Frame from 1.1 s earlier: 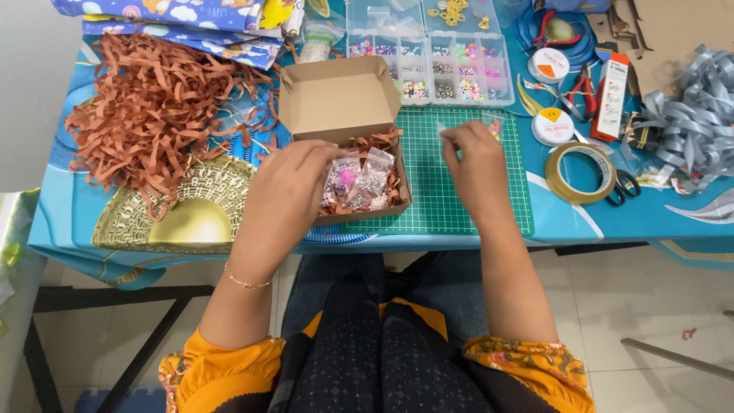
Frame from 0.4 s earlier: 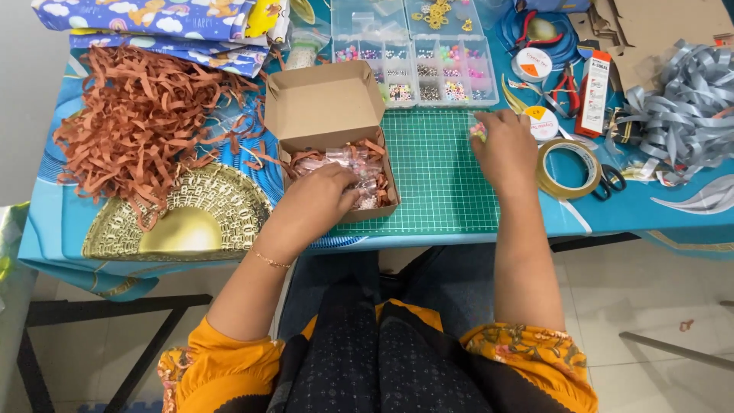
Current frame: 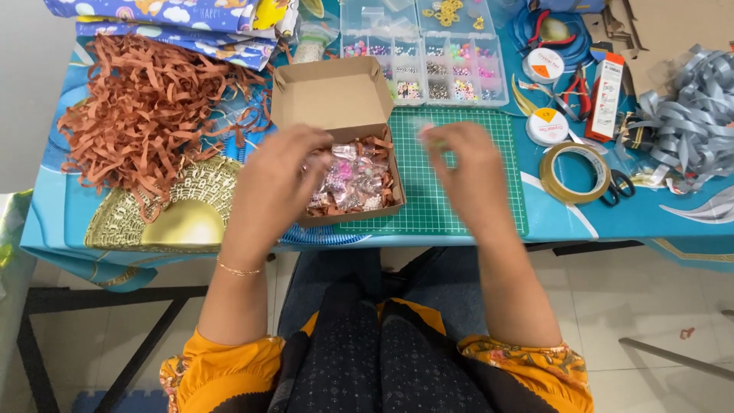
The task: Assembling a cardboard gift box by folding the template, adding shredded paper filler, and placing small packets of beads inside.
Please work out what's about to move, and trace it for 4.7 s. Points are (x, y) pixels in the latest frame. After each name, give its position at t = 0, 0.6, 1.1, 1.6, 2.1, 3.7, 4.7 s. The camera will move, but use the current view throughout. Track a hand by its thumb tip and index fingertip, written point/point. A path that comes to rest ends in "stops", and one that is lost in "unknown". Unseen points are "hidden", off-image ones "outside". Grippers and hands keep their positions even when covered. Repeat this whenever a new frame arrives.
brown cardboard gift box: (342, 155) (341, 157) (347, 158) (343, 170) (331, 178) (441, 156) (441, 156)
clear packet of multicolored beads: (428, 135) (347, 196) (347, 196) (347, 196) hidden hidden hidden
left hand: (327, 161)/(329, 142) (267, 113)/(271, 116) (283, 136)/(278, 115) (280, 167)/(262, 124) (259, 202)/(270, 165) (392, 209)/(363, 156) unknown
right hand: (428, 151)/(422, 141) (391, 105)/(404, 97) (407, 127)/(399, 104) (398, 147)/(390, 124) (397, 169)/(386, 153) (481, 188)/(517, 154) (514, 194)/(533, 166)

